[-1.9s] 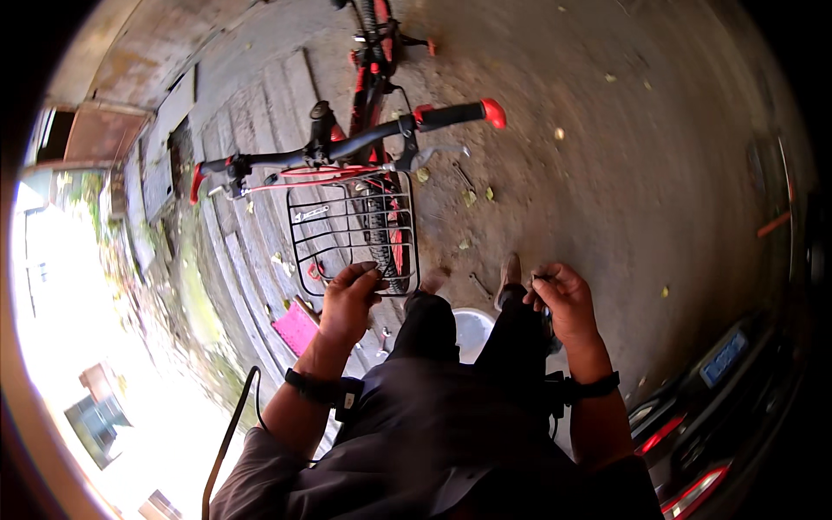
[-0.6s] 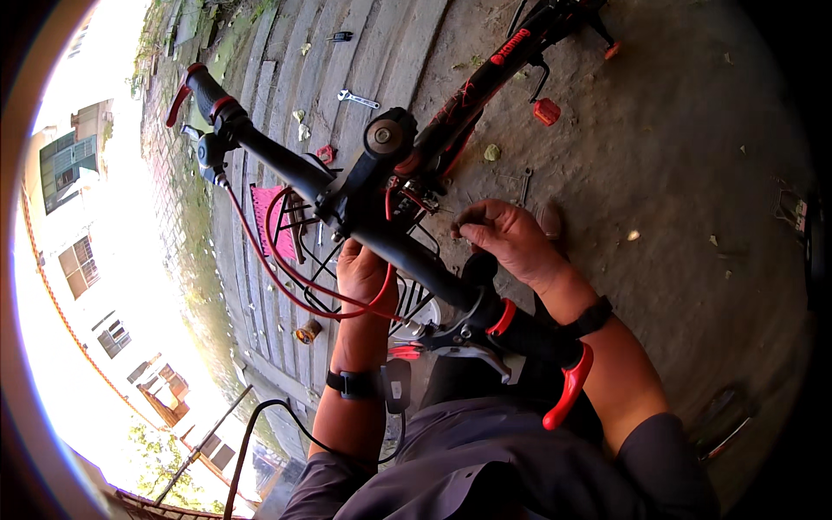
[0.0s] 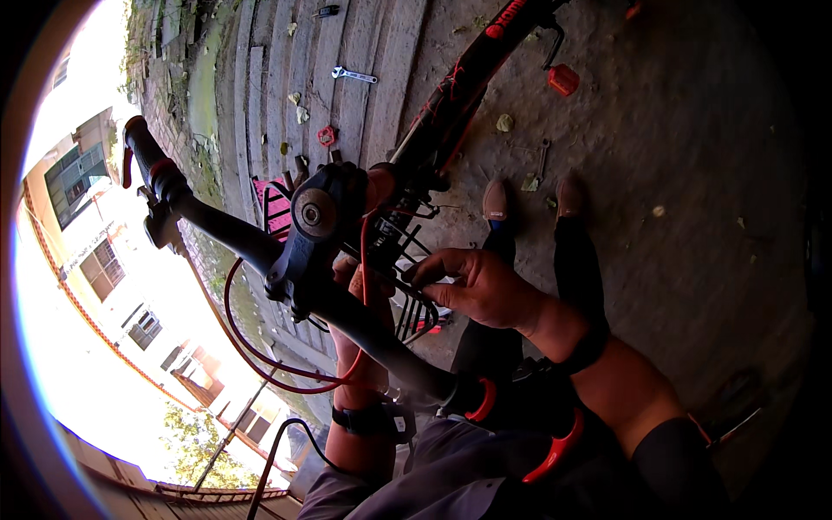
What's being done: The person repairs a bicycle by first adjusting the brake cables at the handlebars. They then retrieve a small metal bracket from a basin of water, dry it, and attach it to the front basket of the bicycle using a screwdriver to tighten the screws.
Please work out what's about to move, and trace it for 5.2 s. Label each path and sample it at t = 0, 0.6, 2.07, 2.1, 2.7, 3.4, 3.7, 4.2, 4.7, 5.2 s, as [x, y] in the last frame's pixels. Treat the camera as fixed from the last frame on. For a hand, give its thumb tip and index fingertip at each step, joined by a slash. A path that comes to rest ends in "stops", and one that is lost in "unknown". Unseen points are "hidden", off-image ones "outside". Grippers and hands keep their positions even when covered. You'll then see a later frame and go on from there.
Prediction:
black wire bicycle basket: [354, 253] [354, 260] [361, 257] [361, 257] [354, 258] [352, 258] [353, 259] [338, 260] [329, 263] [325, 262]
left hand: [362, 269]/[362, 257] [365, 262]/[366, 246] [367, 257]/[368, 251] [367, 256]/[368, 248] [371, 259]/[372, 241] [373, 260]/[374, 240] [375, 261]/[373, 243] [375, 253]/[384, 240] [375, 247]/[402, 245] [386, 247]/[397, 245]
right hand: [429, 293]/[414, 282] [388, 246]/[380, 234] [378, 245]/[381, 237] [380, 244]/[383, 236] [409, 232]/[389, 244] [395, 241]/[385, 238] [391, 250]/[383, 242] [388, 242]/[385, 243] [406, 241]/[402, 236] [410, 231]/[401, 220]

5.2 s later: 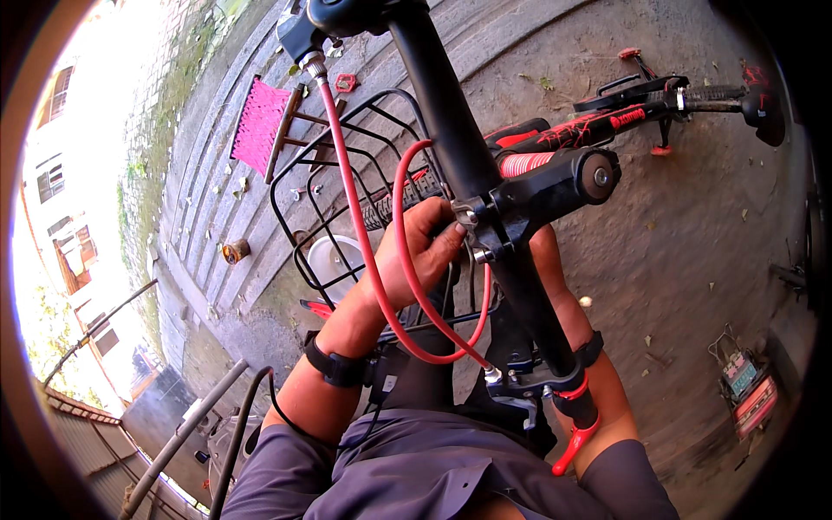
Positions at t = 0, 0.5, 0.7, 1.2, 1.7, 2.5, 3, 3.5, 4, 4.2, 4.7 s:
black wire bicycle basket: [367, 201] [367, 202] [366, 201] [366, 205] [367, 211] [376, 237] [376, 237] [367, 244] stops
left hand: [463, 223]/[465, 226] [462, 220]/[472, 236] [466, 226]/[460, 230] [461, 213]/[462, 242] [466, 230]/[466, 220] [377, 379]/[375, 376] [366, 378]/[368, 376] [380, 373]/[382, 370] [388, 369]/[390, 365] stops
right hand: [489, 220]/[480, 206] [490, 223]/[480, 215] [490, 221]/[479, 219] [491, 223]/[484, 210] [488, 217]/[486, 213] [561, 265]/[560, 270] [457, 306]/[446, 273] [455, 306]/[431, 296] [463, 310]/[436, 306] [461, 312]/[435, 308] [456, 310]/[432, 304]

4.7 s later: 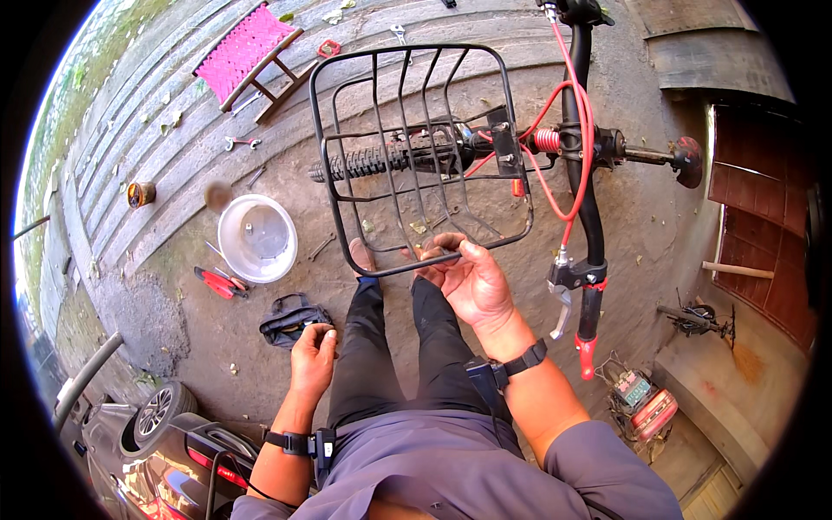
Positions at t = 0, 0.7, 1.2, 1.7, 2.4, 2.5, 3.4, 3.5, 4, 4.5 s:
left hand: [333, 332]/[332, 330] [334, 329]/[334, 328] [346, 192]/[370, 187] [379, 156]/[391, 156] [376, 140]/[411, 151] [376, 140]/[412, 152] [374, 150]/[413, 151] [375, 151]/[413, 150] [384, 151]/[414, 152] [393, 153]/[415, 152]
right hand: [467, 244]/[439, 239] [456, 242]/[433, 232] [468, 239]/[453, 224] [503, 241]/[506, 200] [503, 227]/[479, 198] stops

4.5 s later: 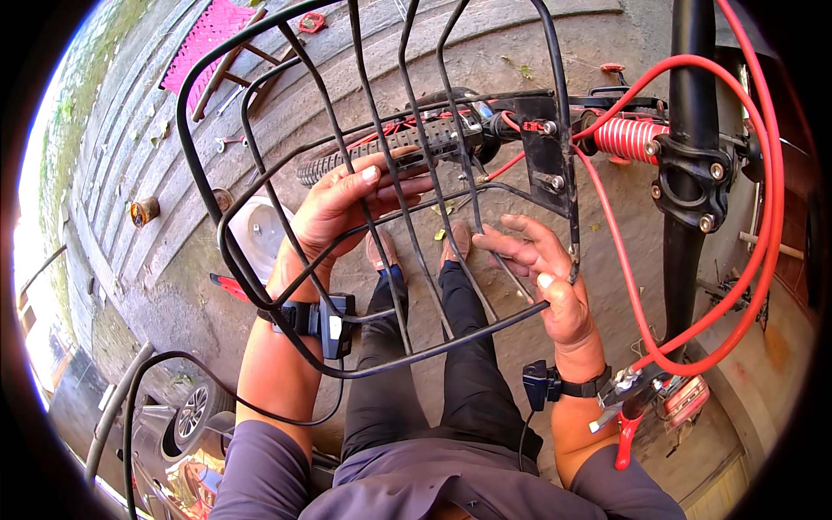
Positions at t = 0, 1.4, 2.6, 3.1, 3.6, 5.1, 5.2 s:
black wire bicycle basket: [387, 169] [395, 171] [367, 178] stops
left hand: [371, 168]/[412, 152] [340, 195]/[380, 176] [363, 357]/[376, 347] [363, 366]/[376, 354] [353, 369]/[365, 356] [295, 418]/[296, 408] [295, 419]/[297, 409]
right hand: [544, 275]/[509, 218] [548, 267]/[517, 214] [473, 345]/[475, 319] [461, 375]/[468, 353] [457, 360]/[462, 339] [229, 328]/[232, 296] [215, 324]/[219, 292]

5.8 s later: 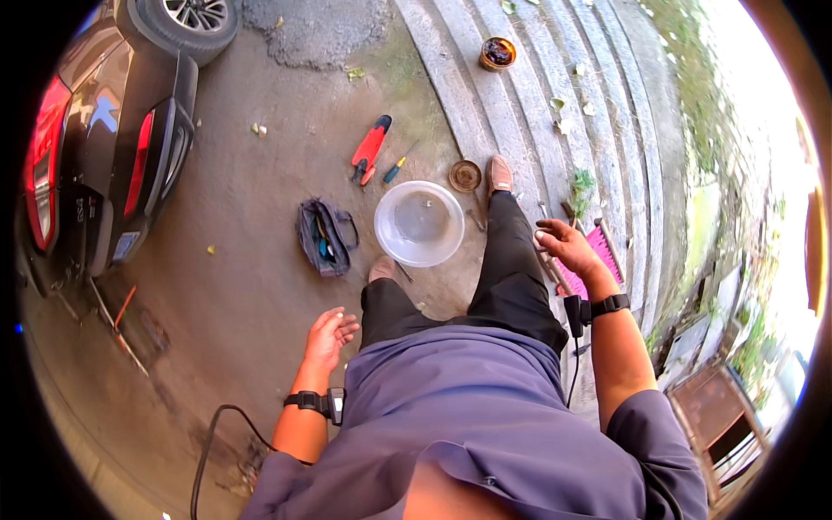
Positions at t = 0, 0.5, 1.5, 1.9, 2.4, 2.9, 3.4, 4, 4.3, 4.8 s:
translucent white plastic basin: [419, 224] [419, 224] [419, 224] [419, 224] [423, 216] [346, 182] [383, 154] [430, 214] [444, 236] [443, 238]
left hand: [337, 316]/[342, 310] [434, 334]/[435, 327] [534, 327]/[531, 326] [537, 326]/[527, 327] [525, 345]/[521, 346] [526, 348]/[515, 349] [525, 346]/[513, 347] [527, 345]/[515, 348] [529, 351]/[519, 352] [533, 356]/[523, 358]
right hand: [540, 234]/[539, 225] [591, 173]/[587, 168] [482, 180]/[476, 166] [456, 174]/[447, 150] [445, 167]/[439, 162] [357, 119]/[351, 116] [411, 67]/[400, 61] [419, 150]/[408, 146] [432, 189]/[421, 185] [433, 198]/[421, 193]

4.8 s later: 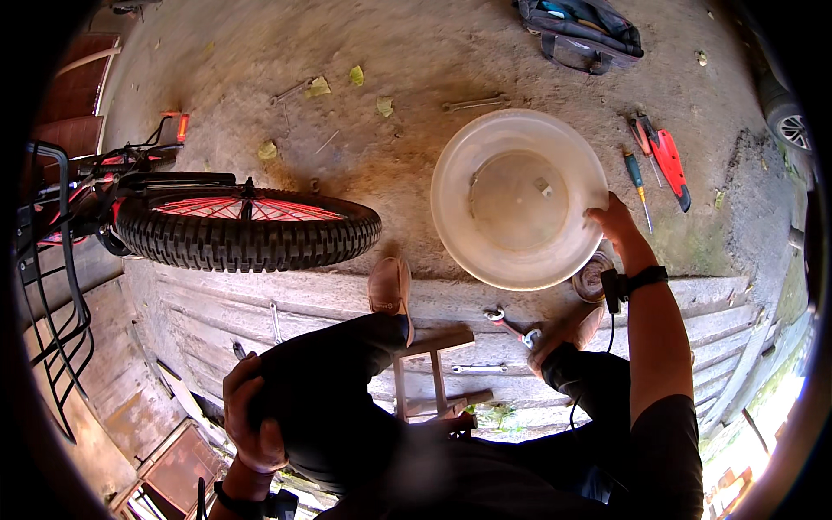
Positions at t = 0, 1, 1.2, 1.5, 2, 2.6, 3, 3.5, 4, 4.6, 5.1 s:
small metal bracket: [542, 186] [542, 186] [539, 183] [531, 185] [487, 186] [474, 183] [485, 185] [507, 203] [469, 198] hidden hidden
right hand: [587, 212]/[592, 195] [546, 202]/[552, 188] [544, 195]/[552, 177] [535, 191]/[540, 180] [484, 190]/[488, 194] [477, 186]/[481, 185] [482, 190]/[488, 185] [499, 208]/[498, 205] [469, 200]/[469, 196] [476, 195]/[472, 192] [481, 199]/[480, 196]

